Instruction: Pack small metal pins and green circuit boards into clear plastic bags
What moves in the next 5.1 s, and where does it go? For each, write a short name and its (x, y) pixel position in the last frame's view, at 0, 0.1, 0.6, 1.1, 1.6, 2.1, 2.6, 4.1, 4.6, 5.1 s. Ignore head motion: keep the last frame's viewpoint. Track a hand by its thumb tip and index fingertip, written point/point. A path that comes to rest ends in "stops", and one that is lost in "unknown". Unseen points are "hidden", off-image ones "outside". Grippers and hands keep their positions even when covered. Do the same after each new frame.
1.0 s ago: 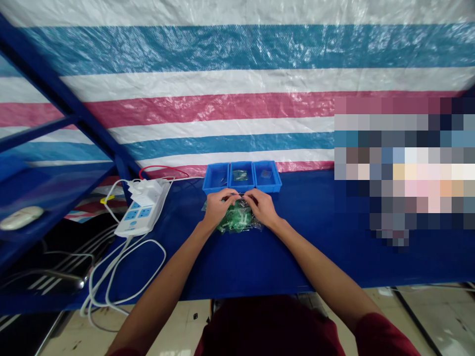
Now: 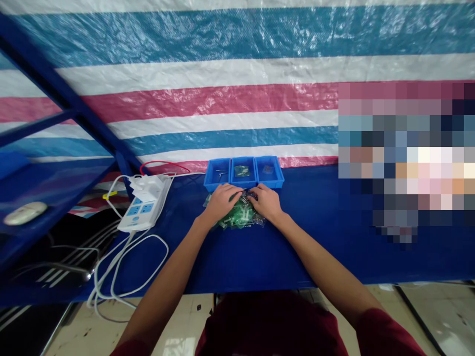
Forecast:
left hand: (241, 194)/(244, 193) (242, 194)/(245, 194) (241, 195)/(244, 195) (240, 194)/(243, 194) (239, 192)/(242, 192) (238, 191)/(241, 189) (243, 193)/(244, 192) (238, 187)/(239, 188) (240, 189)/(241, 187) (244, 193)/(242, 183)
right hand: (248, 197)/(248, 193) (249, 196)/(249, 192) (249, 195)/(249, 195) (251, 193)/(250, 194) (248, 196)/(248, 195) (250, 188)/(249, 190) (253, 184)/(252, 188) (247, 189)/(245, 193) (248, 192)/(241, 188) (252, 187)/(246, 188)

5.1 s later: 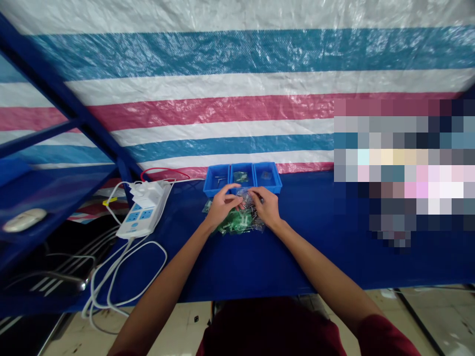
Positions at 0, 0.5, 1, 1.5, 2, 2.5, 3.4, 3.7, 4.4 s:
small clear plastic bag: (245, 197) (244, 198) (242, 196) (242, 195) (241, 196) (264, 182) hidden hidden hidden
small green circuit board in clear bag: hidden hidden hidden hidden hidden hidden hidden (234, 202) (241, 192)
left hand: (243, 198)/(242, 188) (241, 197)/(240, 196) (234, 189)/(240, 194) (240, 196)/(238, 194) (231, 188)/(233, 193) (232, 193)/(233, 195) (234, 203)/(235, 200) (228, 202)/(231, 205) (239, 196)/(236, 189)
right hand: (251, 193)/(245, 193) (249, 195)/(244, 197) (248, 195)/(243, 195) (244, 197)/(244, 202) (247, 194)/(250, 201) (263, 185)/(261, 181) (253, 199)/(252, 200) (253, 197)/(251, 198) (248, 194)/(247, 200)

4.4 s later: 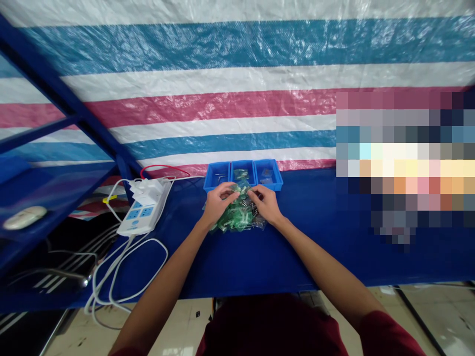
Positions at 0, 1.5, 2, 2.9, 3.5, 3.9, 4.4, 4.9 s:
small green circuit board in clear bag: (242, 190) (243, 191) (243, 193) (242, 176) hidden hidden hidden hidden
left hand: (239, 193)/(237, 187) (238, 191)/(235, 186) (241, 192)/(238, 198) (225, 201)/(220, 195) (236, 227)/(230, 199) (241, 221)/(237, 198) (238, 217)/(234, 195) (235, 201)/(236, 195)
right hand: (248, 192)/(248, 197) (253, 192)/(246, 184) (248, 191)/(254, 202) (252, 186)/(251, 176) (252, 231)/(251, 198) (248, 225)/(250, 195) (261, 205)/(258, 192) (264, 209)/(265, 211)

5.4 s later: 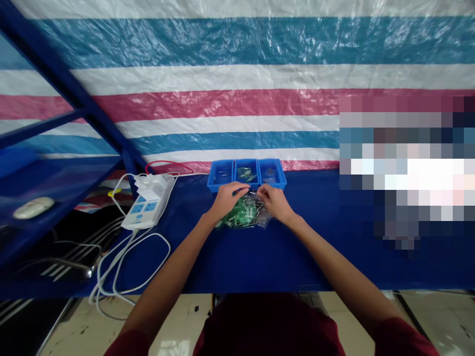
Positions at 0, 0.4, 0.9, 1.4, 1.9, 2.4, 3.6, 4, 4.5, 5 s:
small metal pin: (252, 192) (243, 192) (233, 185) (232, 184) (232, 186) (231, 185) (242, 191) (239, 189) (243, 191) (243, 189)
left hand: (249, 189)/(252, 190) (243, 193)/(243, 200) (234, 185)/(233, 198) (231, 184)/(228, 191) (233, 184)/(231, 194) (233, 185)/(226, 196) (241, 190)/(245, 191) (240, 189)/(239, 187) (243, 192)/(244, 189) (239, 188)/(240, 191)
right hand: (260, 194)/(257, 196) (264, 189)/(263, 199) (346, 185)/(351, 182) (347, 186)/(350, 184) (338, 186)/(339, 187) (337, 184)/(340, 184) (328, 174)/(328, 175) (261, 183)/(257, 185) (245, 194)/(243, 196) (250, 189)/(248, 195)

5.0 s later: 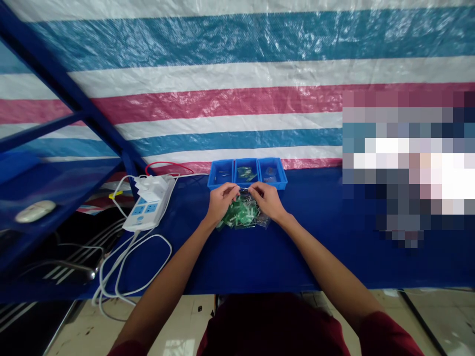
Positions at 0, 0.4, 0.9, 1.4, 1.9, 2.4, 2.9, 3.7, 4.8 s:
left hand: (239, 188)/(240, 190) (239, 186)/(239, 190) (243, 191)/(242, 191) (243, 192)/(243, 189) (242, 192)/(241, 194) (225, 177)/(224, 172) (234, 190)/(238, 189) (241, 202)/(240, 199) (239, 197)/(239, 195)
right hand: (250, 189)/(249, 194) (250, 188)/(250, 197) (254, 188)/(249, 187) (248, 195)/(246, 198) (246, 198)/(243, 200) (250, 194)/(245, 195) (246, 209)/(249, 201) (252, 197)/(251, 192) (254, 195)/(255, 193)

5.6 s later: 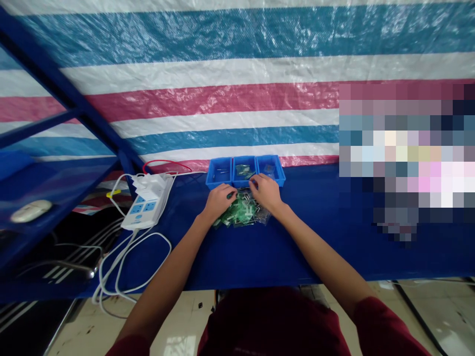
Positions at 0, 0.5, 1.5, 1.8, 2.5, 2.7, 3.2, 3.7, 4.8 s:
left hand: (235, 193)/(238, 194) (234, 189)/(237, 189) (241, 190)/(241, 195) (241, 190)/(239, 196) (240, 189)/(243, 189) (237, 187)/(243, 186) (238, 188)/(238, 181) (239, 187)/(237, 196) (234, 182)/(238, 184)
right hand: (251, 182)/(249, 183) (252, 187)/(248, 188) (247, 188)/(246, 193) (246, 190)/(244, 197) (251, 185)/(249, 193) (251, 186)/(248, 191) (244, 194)/(241, 195) (247, 190)/(245, 194) (247, 188)/(254, 201)

